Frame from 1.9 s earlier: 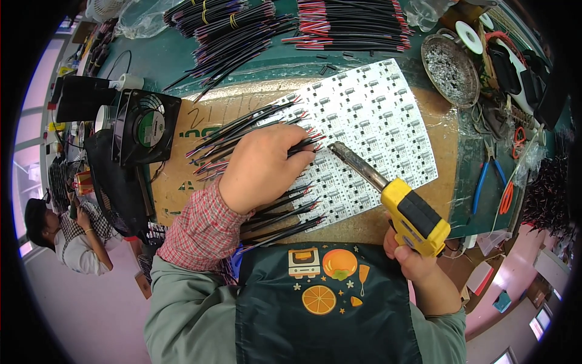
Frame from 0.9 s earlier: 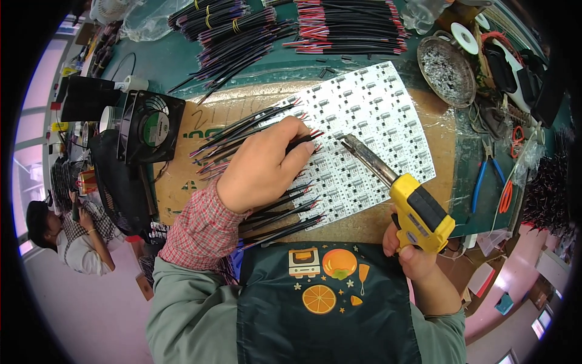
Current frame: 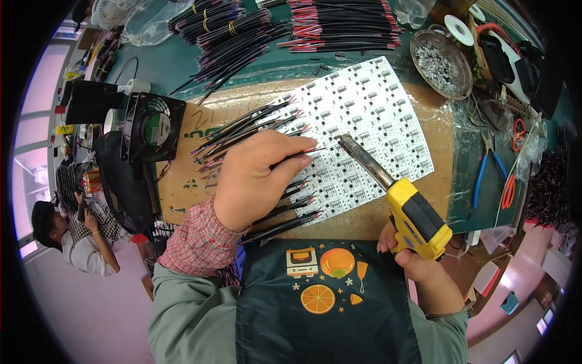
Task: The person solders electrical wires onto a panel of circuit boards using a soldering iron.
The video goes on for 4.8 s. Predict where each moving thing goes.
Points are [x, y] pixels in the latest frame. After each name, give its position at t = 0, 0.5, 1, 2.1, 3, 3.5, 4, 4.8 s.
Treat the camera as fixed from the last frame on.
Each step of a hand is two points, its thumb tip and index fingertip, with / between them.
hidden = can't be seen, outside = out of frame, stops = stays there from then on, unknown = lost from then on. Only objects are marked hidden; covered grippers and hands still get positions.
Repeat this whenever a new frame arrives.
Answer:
yellow soldering gun: [408, 205] [402, 211] [401, 210] [403, 214] [406, 216] [402, 217] [411, 216] [408, 224]
bunch of red-tipped black wires: [280, 162] [273, 181] [276, 181] [296, 169] [297, 170] [297, 167] [296, 167] [284, 194]
left hand: [304, 162]/[308, 145] [305, 177]/[314, 166] [308, 177]/[315, 166] [310, 171]/[308, 163] [309, 170]/[308, 163] [311, 170]/[309, 161] [312, 168]/[309, 161] [312, 190]/[323, 180]
right hand: [395, 259]/[390, 225] [387, 257]/[390, 242] [387, 253]/[390, 237] [389, 256]/[393, 244] [389, 259]/[392, 246] [389, 257]/[391, 242] [395, 261]/[395, 219] [392, 262]/[393, 248]

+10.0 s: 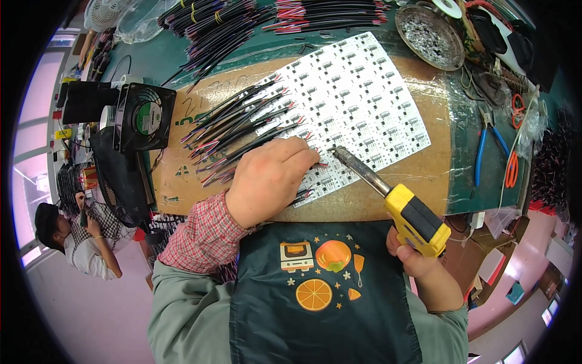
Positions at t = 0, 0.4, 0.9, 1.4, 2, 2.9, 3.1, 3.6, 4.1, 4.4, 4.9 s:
yellow soldering gun: [407, 209] [415, 208] [414, 213] [412, 221] [407, 221] [414, 225] [412, 225] [415, 226] [412, 231] [419, 229] [446, 188]
left hand: [302, 166]/[313, 159] [300, 170]/[310, 159] [302, 177]/[300, 157] [308, 187]/[321, 170] [312, 188]/[319, 175] [310, 183]/[323, 173] [310, 182]/[322, 173] [308, 183]/[322, 175] [308, 183]/[323, 174] [306, 183]/[323, 175] [254, 81]/[251, 71]
right hand: [391, 250]/[391, 230] [397, 249]/[397, 240] [395, 253]/[396, 241] [394, 259]/[393, 238] [391, 258]/[392, 244] [396, 261]/[399, 251] [394, 262]/[397, 251] [398, 261]/[399, 251] [394, 263]/[400, 257] [398, 263]/[403, 256] [430, 233]/[420, 185]

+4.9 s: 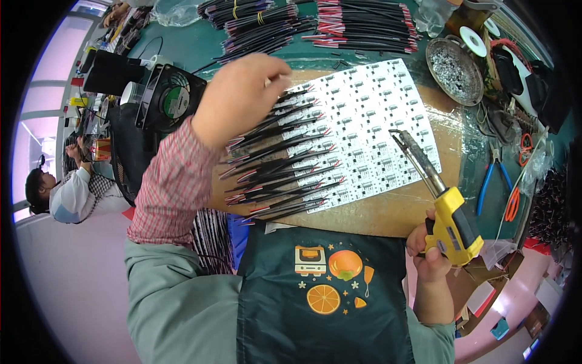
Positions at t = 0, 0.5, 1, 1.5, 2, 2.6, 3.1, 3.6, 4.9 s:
yellow soldering gun: [450, 213] [447, 207] [442, 204] [445, 207] [417, 250] [413, 258] stops
single red-tipped black wire: hidden hidden [380, 29] [306, 102] [303, 199] stops
left hand: [289, 85]/[287, 75] [371, 38]/[369, 29] [377, 32]/[376, 26] [319, 108]/[327, 97] [318, 207]/[334, 197] [324, 211]/[339, 202] stops
right hand: [430, 252]/[426, 207] [426, 246]/[422, 202] [421, 246]/[418, 201] [423, 248]/[418, 203] [394, 280]/[398, 273] [392, 287]/[397, 280] [392, 287]/[399, 283] stops

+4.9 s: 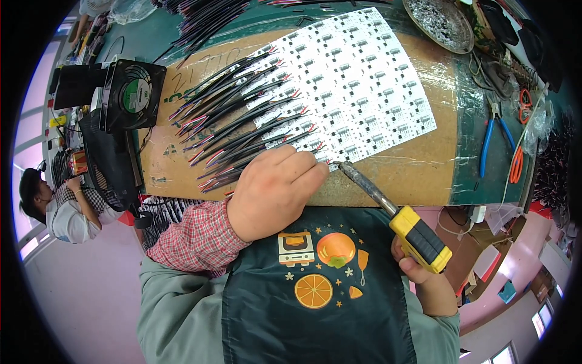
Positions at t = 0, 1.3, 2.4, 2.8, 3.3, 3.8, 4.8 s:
yellow soldering gun: [412, 230] [463, 197] [455, 145] stops
bunch of purple-tipped black wires: [206, 25] [206, 25] [215, 13] [171, 13] [205, 28] [197, 24] [196, 26]
left hand: [305, 180]/[323, 170] [301, 181]/[318, 166] [207, 26]/[212, 16] [175, 4]/[172, 8] [192, 21]/[185, 23] [201, 31]/[196, 32] [183, 33]/[189, 28]
right hand: [392, 263]/[401, 259] [437, 245]/[429, 189] [439, 194]/[425, 145] [440, 192]/[425, 145] [441, 192]/[425, 145] stops

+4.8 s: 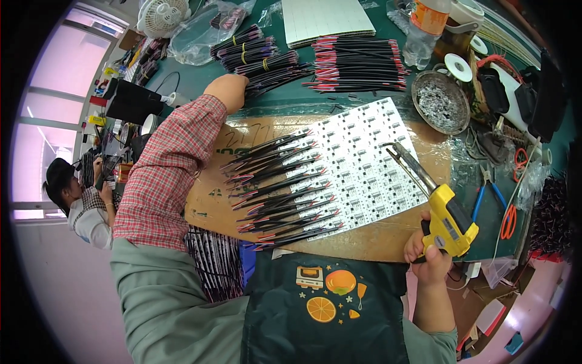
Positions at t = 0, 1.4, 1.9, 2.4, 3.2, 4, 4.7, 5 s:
yellow soldering gun: [447, 209] [397, 160] [384, 162] [381, 164] [383, 168] [401, 184] [391, 189] [382, 184]
bunch of purple-tipped black wires: [247, 89] [279, 146] [281, 141] [281, 140] [283, 132] [283, 134] [285, 143] [285, 143]
left hand: [236, 93]/[241, 89] [300, 151]/[310, 135] [301, 154]/[313, 135] [304, 156]/[310, 137] [300, 145]/[309, 133] [296, 147]/[307, 133] [307, 149]/[306, 139] [312, 146]/[308, 140]
right hand: [430, 249]/[422, 212] [385, 211]/[389, 185] [373, 203]/[376, 181] [371, 209]/[373, 191] [372, 208]/[373, 189] [381, 227]/[384, 193] [373, 233]/[376, 210] [367, 228]/[369, 217]

